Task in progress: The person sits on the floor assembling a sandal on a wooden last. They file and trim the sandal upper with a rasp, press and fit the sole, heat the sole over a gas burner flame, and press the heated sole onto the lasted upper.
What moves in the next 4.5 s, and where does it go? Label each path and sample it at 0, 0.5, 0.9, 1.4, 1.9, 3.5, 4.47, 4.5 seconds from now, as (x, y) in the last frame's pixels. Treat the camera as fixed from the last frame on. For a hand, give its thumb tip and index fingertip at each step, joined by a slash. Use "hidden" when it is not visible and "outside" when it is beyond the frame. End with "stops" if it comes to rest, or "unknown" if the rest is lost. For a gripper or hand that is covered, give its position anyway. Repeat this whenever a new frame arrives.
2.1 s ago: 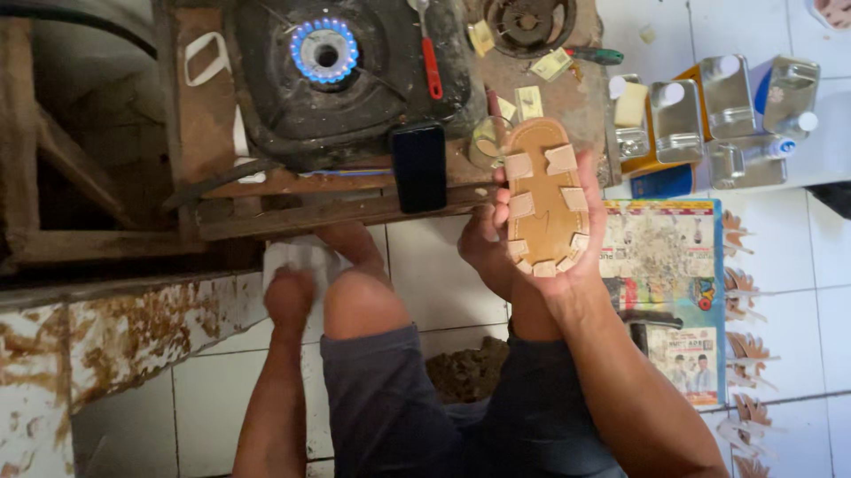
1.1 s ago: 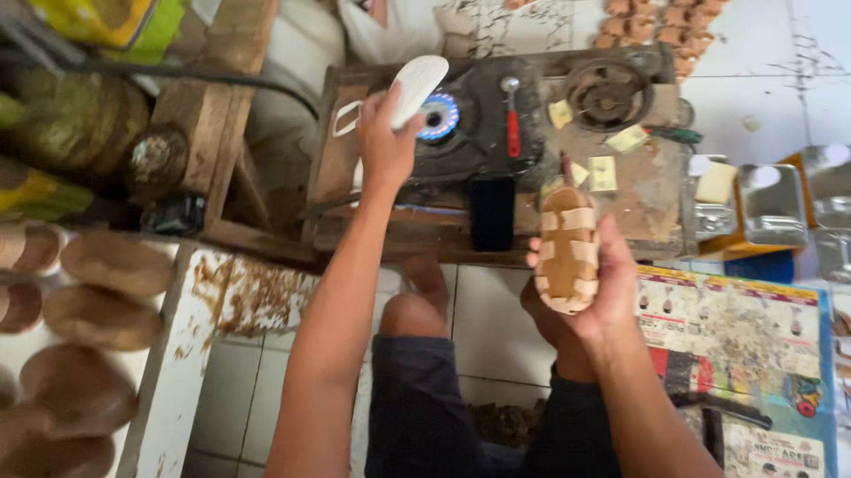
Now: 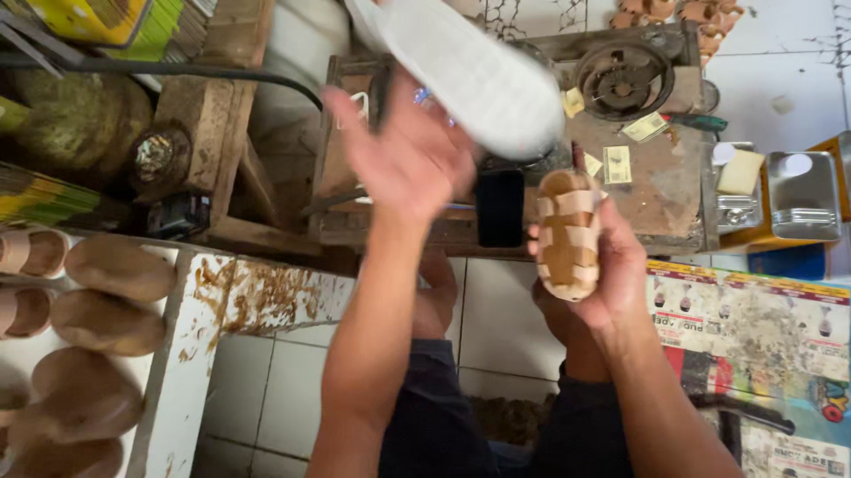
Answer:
tan sandal upper on wooden last: (568, 235) (612, 233) (635, 246) (605, 242) (597, 244) (403, 65) (574, 318) (570, 327)
white rubber sole: (468, 73) (606, 308) (459, 264) (423, 67) (374, 72) (462, 237) (457, 290) (461, 300)
left hand: (327, 101)/(414, 52) (596, 366)/(559, 295) (428, 269)/(472, 256) (440, 80)/(402, 31) (390, 82)/(392, 71) (433, 214)/(461, 197) (399, 261)/(448, 232) (400, 268)/(450, 238)
right hand: (615, 196)/(565, 185) (643, 239)/(635, 217) (708, 228)/(634, 204) (660, 209)/(591, 203) (645, 215)/(585, 206) (391, 62)/(413, 40) (625, 290)/(558, 266) (619, 306)/(555, 276)

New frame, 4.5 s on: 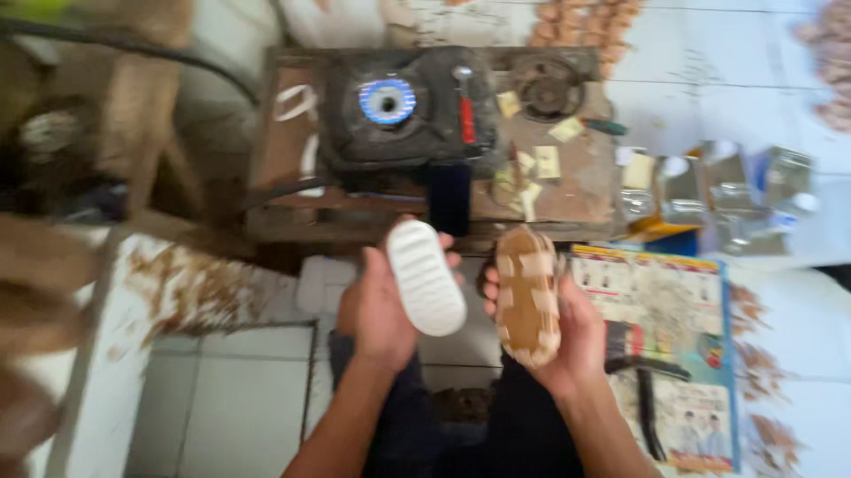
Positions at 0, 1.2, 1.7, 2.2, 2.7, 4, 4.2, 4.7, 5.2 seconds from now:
tan sandal upper on wooden last: (527, 295) (483, 360) (477, 425) (472, 448) (467, 452) outside (543, 475) outside outside
white rubber sole: (425, 278) (443, 337) (447, 373) (442, 394) (438, 399) (508, 419) (532, 416) outside (499, 475)
left hand: (364, 249)/(412, 219) (425, 341)/(448, 300) (414, 405)/(447, 356) (407, 429)/(439, 377) (402, 434)/(437, 384) (463, 453)/(493, 407) outside/(503, 414) outside/(524, 475) outside
right hand: (568, 270)/(510, 252) (463, 398)/(501, 328) (451, 453)/(507, 399) (447, 473)/(501, 417) (444, 474)/(496, 421) outside (575, 458)/(562, 407) outside outside/(535, 476)

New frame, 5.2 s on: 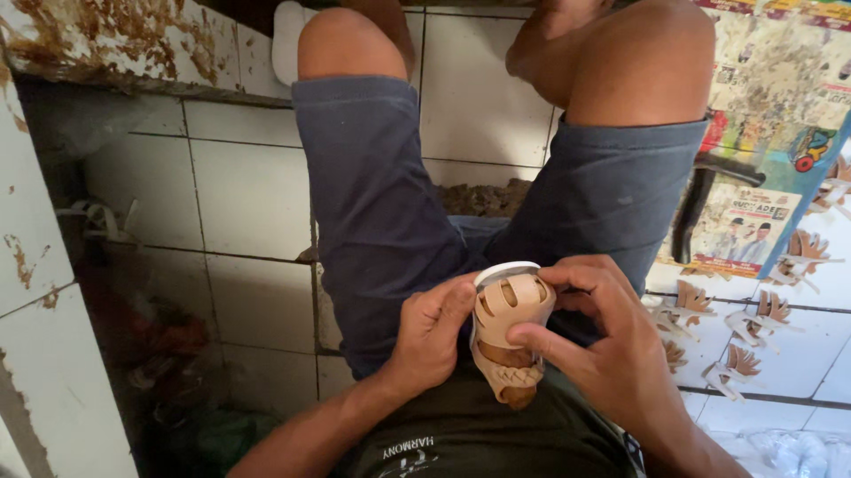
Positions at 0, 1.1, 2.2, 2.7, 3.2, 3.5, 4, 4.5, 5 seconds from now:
tan sandal upper on wooden last: (511, 332) (492, 230) (518, 108) (482, 225) (502, 250) (520, 260) (513, 245) (494, 197) (495, 187)
white rubber sole: (504, 271) (532, 200) (516, 156) (530, 211) (547, 235) (539, 209) (547, 189) (538, 185) (538, 176)
black cobbler's hammer: (705, 174) (705, 174) (705, 174) (705, 174) (705, 174) (705, 174) (706, 175) (687, 166) (671, 159)
left hand: (466, 287)/(493, 277) (490, 221)/(477, 113) (556, 172)/(561, 85) (455, 218)/(491, 125) (505, 266)/(511, 165) (560, 295)/(545, 209) (555, 302)/(531, 159) (469, 167)/(513, 116) (475, 163)/(517, 118)
right hand: (518, 333)/(547, 276) (498, 305)/(505, 230) (559, 157)/(528, 151) (545, 239)/(566, 157) (564, 210)/(550, 173) (590, 262)/(590, 217) (685, 179)/(702, 153) (655, 161)/(609, 152) (583, 184)/(557, 162)

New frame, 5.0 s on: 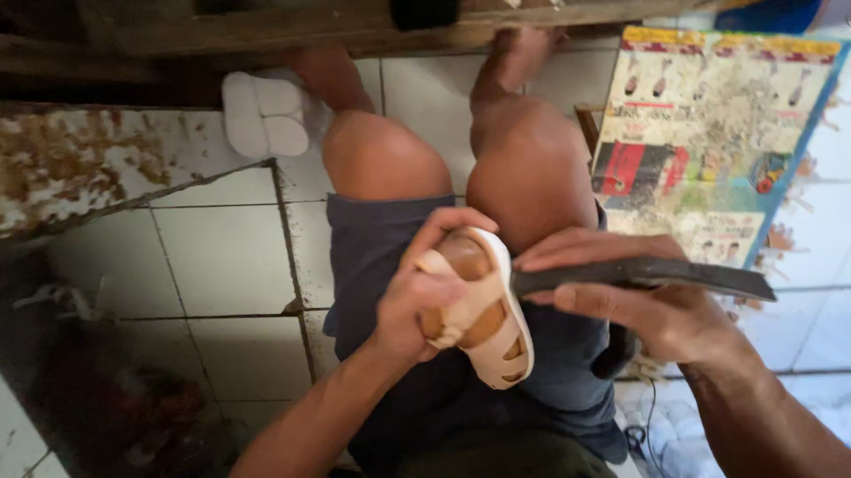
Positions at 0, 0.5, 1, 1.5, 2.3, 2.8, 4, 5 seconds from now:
tan sandal upper on wooden last: (472, 308) (472, 302) (469, 307) (489, 313) (513, 319) (493, 325) (484, 303) (478, 299)
white rubber sole: (513, 295) (515, 294) (512, 294) (508, 272) (521, 283) (530, 286) (526, 275) (520, 263)
black cobbler's hammer: (641, 278) (647, 331) (648, 355) (685, 360) (682, 253) (674, 259) (651, 381) (645, 319)
left hand: (448, 291)/(485, 227) (442, 289)/(478, 219) (434, 274)/(472, 213) (388, 282)/(442, 245) (532, 358)/(515, 294) (506, 323)/(504, 280) (469, 265)/(488, 247) (480, 281)/(494, 254)
right hand: (558, 297)/(530, 271) (572, 340)/(550, 310) (596, 375)/(549, 340) (645, 353)/(608, 302) (608, 309)/(564, 283) (604, 295)/(561, 264) (577, 364)/(562, 326) (591, 313)/(559, 281)

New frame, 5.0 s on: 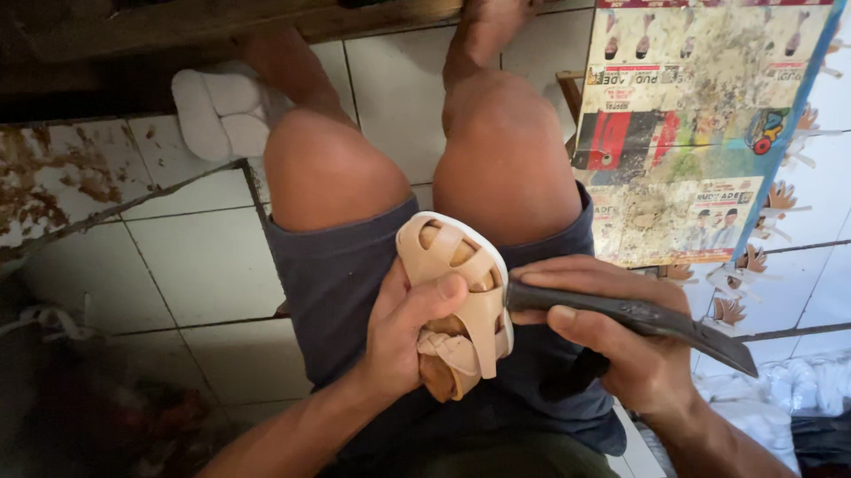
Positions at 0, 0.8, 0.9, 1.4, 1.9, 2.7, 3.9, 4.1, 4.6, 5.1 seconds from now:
tan sandal upper on wooden last: (452, 303) (463, 307) (467, 308) (478, 303) (493, 310) (327, 261) (405, 220) (393, 216) (394, 228) (433, 247)
white rubber sole: (495, 260) (492, 254) (494, 255) (493, 264) (500, 275) (437, 304) (454, 186) (443, 181) (452, 198) (493, 222)
black cobbler's hammer: (630, 316) (650, 285) (658, 281) (681, 273) (698, 252) (632, 278) (592, 352) (604, 325) (624, 297) (644, 285)
left hand: (451, 284)/(467, 252) (480, 311)/(476, 261) (486, 312)/(478, 262) (506, 334)/(490, 284) (519, 343)/(494, 287) (344, 325)/(241, 156) (421, 205)/(356, 147) (432, 221)/(328, 146) (455, 253)/(430, 205) (485, 279)/(393, 182)
right hand: (573, 312)/(537, 277) (582, 307)/(543, 274) (581, 304)/(548, 270) (592, 317)/(556, 286) (591, 305)/(550, 287) (628, 276)/(564, 230) (536, 322)/(523, 270) (561, 312)/(524, 270) (575, 298)/(527, 262) (559, 307)/(525, 273)

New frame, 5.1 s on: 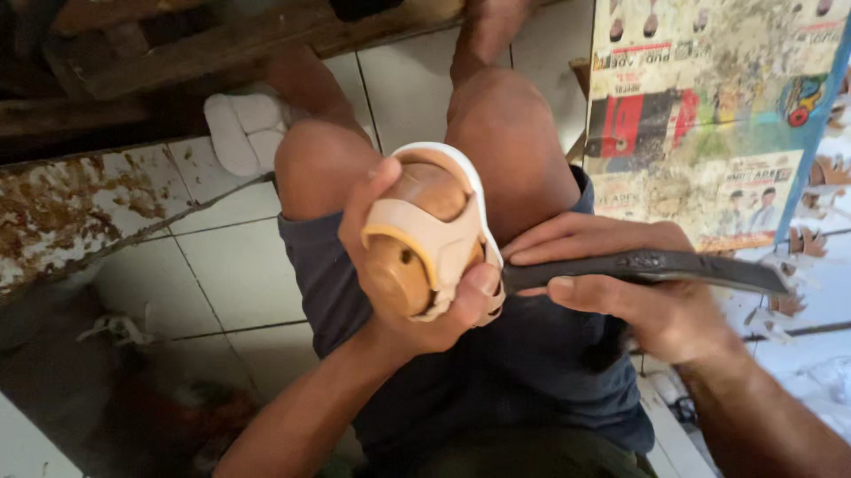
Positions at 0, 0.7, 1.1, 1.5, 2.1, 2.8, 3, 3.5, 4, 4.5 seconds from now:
tan sandal upper on wooden last: (425, 239) (438, 295) (434, 278) (432, 277) (441, 284) (441, 276) (454, 303) (507, 317) (551, 312) (528, 378)
white rubber sole: (481, 212) (475, 269) (473, 251) (468, 235) (471, 232) (469, 225) (444, 235) (487, 257) (528, 254) (519, 322)
black cobbler's hammer: (641, 267) (652, 292) (634, 282) (633, 248) (632, 254) (640, 239) (693, 189) (669, 148) (684, 236) (684, 236)
left hand: (480, 268)/(381, 180) (397, 282)/(405, 195) (407, 274)/(425, 185) (428, 280)/(443, 199) (423, 276)/(445, 190) (462, 294)/(464, 206) (460, 370)/(445, 206) (558, 402)/(497, 233) (617, 408)/(539, 208) (569, 460)/(552, 301)
right hand: (557, 292)/(523, 261) (600, 300)/(553, 276) (545, 304)/(521, 275) (542, 290)/(510, 267) (544, 281)/(512, 252) (528, 269)/(504, 241) (620, 193)/(591, 197) (651, 160)/(669, 135) (563, 357)/(606, 304) (548, 467)/(600, 243)

